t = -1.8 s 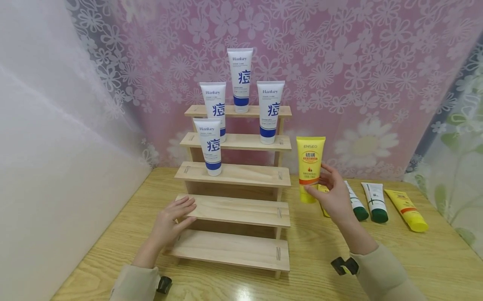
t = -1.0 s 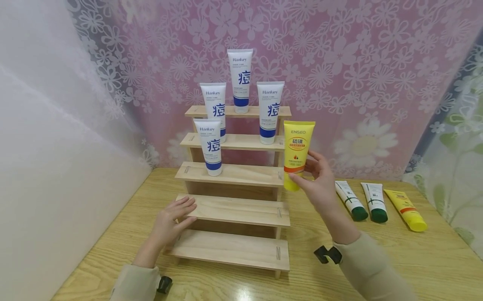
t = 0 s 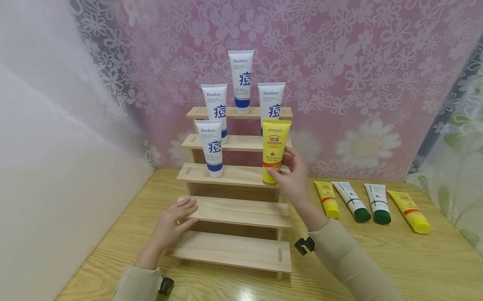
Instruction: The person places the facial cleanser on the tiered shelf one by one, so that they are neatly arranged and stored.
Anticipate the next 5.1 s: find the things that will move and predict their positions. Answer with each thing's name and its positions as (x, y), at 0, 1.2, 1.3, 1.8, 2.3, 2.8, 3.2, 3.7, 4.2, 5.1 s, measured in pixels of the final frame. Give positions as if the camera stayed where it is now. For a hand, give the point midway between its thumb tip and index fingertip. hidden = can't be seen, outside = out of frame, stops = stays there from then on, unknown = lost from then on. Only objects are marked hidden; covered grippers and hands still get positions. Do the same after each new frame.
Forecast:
right hand: (280, 158) (275, 161) (275, 161) (276, 161) (276, 161) (276, 161) (286, 165) (305, 173) (319, 181) (335, 189)

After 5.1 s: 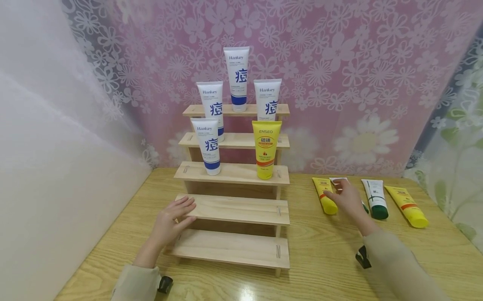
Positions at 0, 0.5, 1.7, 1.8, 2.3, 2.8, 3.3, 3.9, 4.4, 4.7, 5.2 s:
yellow cleanser tube: (325, 195) (325, 195) (321, 197) (321, 196) (321, 187) (324, 180) (312, 183) (286, 187) (261, 186) (249, 186) (230, 189)
right hand: (333, 186) (332, 195) (330, 200) (329, 199) (331, 193) (332, 190) (320, 194) (293, 199) (268, 198) (254, 197) (237, 200)

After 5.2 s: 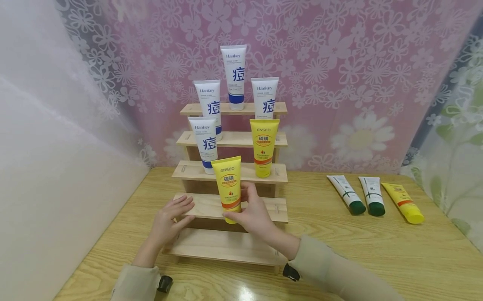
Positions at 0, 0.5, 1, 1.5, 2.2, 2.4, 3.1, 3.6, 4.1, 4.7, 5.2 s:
yellow cleanser tube: (229, 188) (219, 184) (211, 184) (207, 183) stops
right hand: (235, 199) (225, 194) (217, 191) (213, 191) (211, 192) (212, 190) (213, 190) (215, 190) (239, 192) (286, 195) (321, 188)

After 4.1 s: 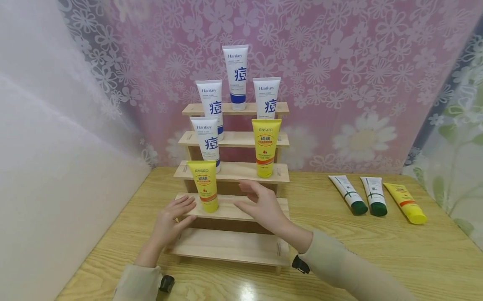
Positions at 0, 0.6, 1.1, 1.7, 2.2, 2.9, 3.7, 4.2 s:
white tube with green cap: (348, 194) (348, 194) (348, 194) (348, 194) (348, 194) (344, 191) (344, 193) (340, 188)
right hand: (241, 192) (288, 195) (323, 189) (351, 184) (354, 188) (353, 194) (350, 195) (345, 194)

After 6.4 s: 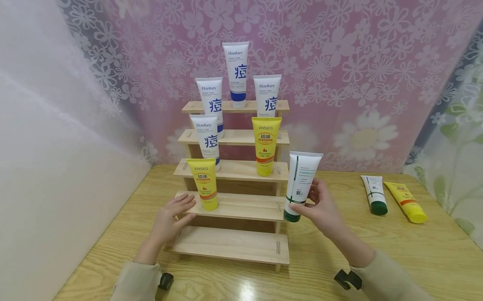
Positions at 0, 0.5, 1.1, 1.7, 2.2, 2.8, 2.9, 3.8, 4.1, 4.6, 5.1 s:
white tube with green cap: (300, 186) (281, 184) (267, 183) stops
right hand: (301, 191) (283, 189) (271, 189) (268, 190) (268, 190) (270, 189) (270, 190) (287, 192) (303, 192) (330, 191) (351, 188)

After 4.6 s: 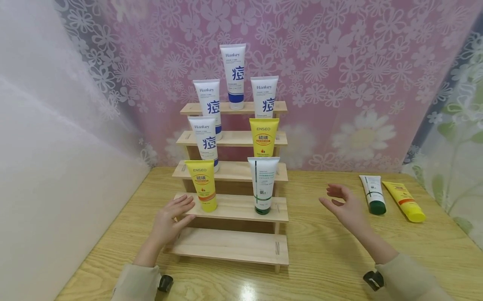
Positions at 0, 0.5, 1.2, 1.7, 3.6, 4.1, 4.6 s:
white tube with green cap: (373, 194) (373, 194) (373, 194) (373, 194) hidden (354, 187) (337, 189)
right hand: (328, 191) (350, 188) (379, 189) (384, 191) unknown

